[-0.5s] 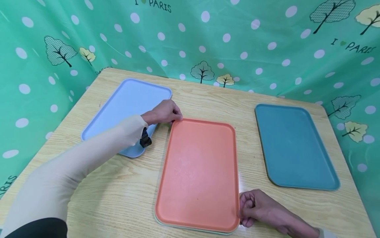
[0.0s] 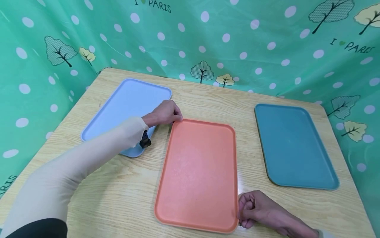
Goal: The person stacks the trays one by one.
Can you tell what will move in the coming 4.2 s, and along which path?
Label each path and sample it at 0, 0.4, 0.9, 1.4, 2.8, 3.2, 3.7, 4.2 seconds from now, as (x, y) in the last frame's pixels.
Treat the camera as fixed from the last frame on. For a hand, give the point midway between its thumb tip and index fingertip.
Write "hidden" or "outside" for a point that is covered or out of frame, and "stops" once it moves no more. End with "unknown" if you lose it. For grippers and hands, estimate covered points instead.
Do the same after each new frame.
left hand: (180, 119) (180, 119) (180, 119) (193, 114) (233, 116) (234, 118) (236, 120) (240, 120)
right hand: (239, 217) (238, 218) (241, 217) (264, 179) (318, 136) (319, 138) (323, 137) (323, 144)

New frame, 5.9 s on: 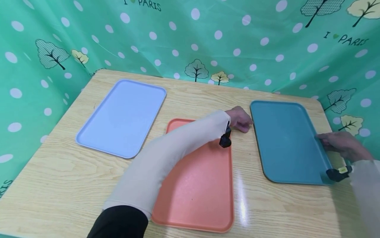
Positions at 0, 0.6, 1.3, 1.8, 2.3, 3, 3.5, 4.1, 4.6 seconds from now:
teal tray: (287, 139) (287, 140) (287, 140) (286, 138) (283, 134) (266, 126) (250, 124) (237, 128) (225, 130)
left hand: (251, 124) (256, 124) (253, 125) (252, 124) (248, 117) (230, 106) (213, 106) (199, 110) (187, 112)
right hand: (319, 140) (318, 140) (319, 139) (316, 140) (315, 135) (300, 126) (284, 124) (270, 125) (258, 127)

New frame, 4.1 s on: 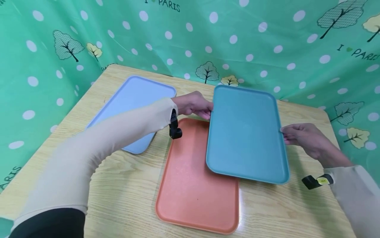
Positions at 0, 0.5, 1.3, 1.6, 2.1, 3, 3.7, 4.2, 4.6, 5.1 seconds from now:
teal tray: (246, 132) (235, 133) (219, 138) (215, 141) (213, 145) (210, 151) (205, 157) (204, 162) (204, 164) (203, 165)
left hand: (211, 111) (199, 113) (183, 120) (179, 123) (177, 127) (175, 133) (171, 137) (169, 141) (169, 142) (168, 144)
right hand: (281, 131) (268, 132) (252, 136) (248, 139) (244, 143) (241, 148) (237, 157) (237, 162) (238, 165) (237, 166)

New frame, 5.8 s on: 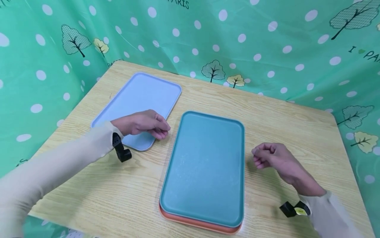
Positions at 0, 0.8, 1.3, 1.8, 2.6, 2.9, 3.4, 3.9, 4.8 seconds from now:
left hand: (166, 131) (134, 103) (123, 100) (114, 100) (109, 99) (110, 100) (110, 100) (109, 99) (110, 104)
right hand: (251, 155) (197, 127) (185, 111) (178, 103) (178, 103) (176, 103) (175, 103) stops

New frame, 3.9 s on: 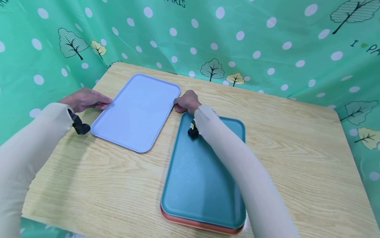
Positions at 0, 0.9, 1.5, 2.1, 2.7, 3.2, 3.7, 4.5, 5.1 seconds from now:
lavender-blue tray: (139, 110) (139, 110) (139, 111) (137, 105) (152, 105) (165, 112) (179, 122) (197, 138) (203, 149)
left hand: (108, 101) (109, 106) (106, 106) (100, 101) (113, 103) (125, 111) (137, 121) (156, 138) (162, 149)
right hand: (172, 104) (171, 103) (173, 102) (174, 94) (188, 92) (201, 98) (214, 107) (232, 120) (238, 130)

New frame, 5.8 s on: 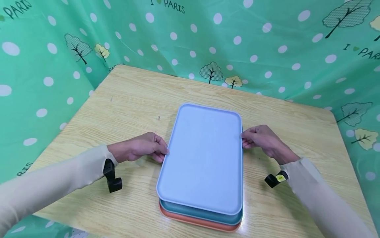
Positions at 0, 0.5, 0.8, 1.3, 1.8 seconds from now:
lavender-blue tray: (205, 155) (206, 159) (207, 161) (207, 163) (207, 165)
left hand: (165, 154) (167, 159) (167, 161) (167, 162) (166, 164)
right hand: (240, 137) (242, 142) (242, 144) stops

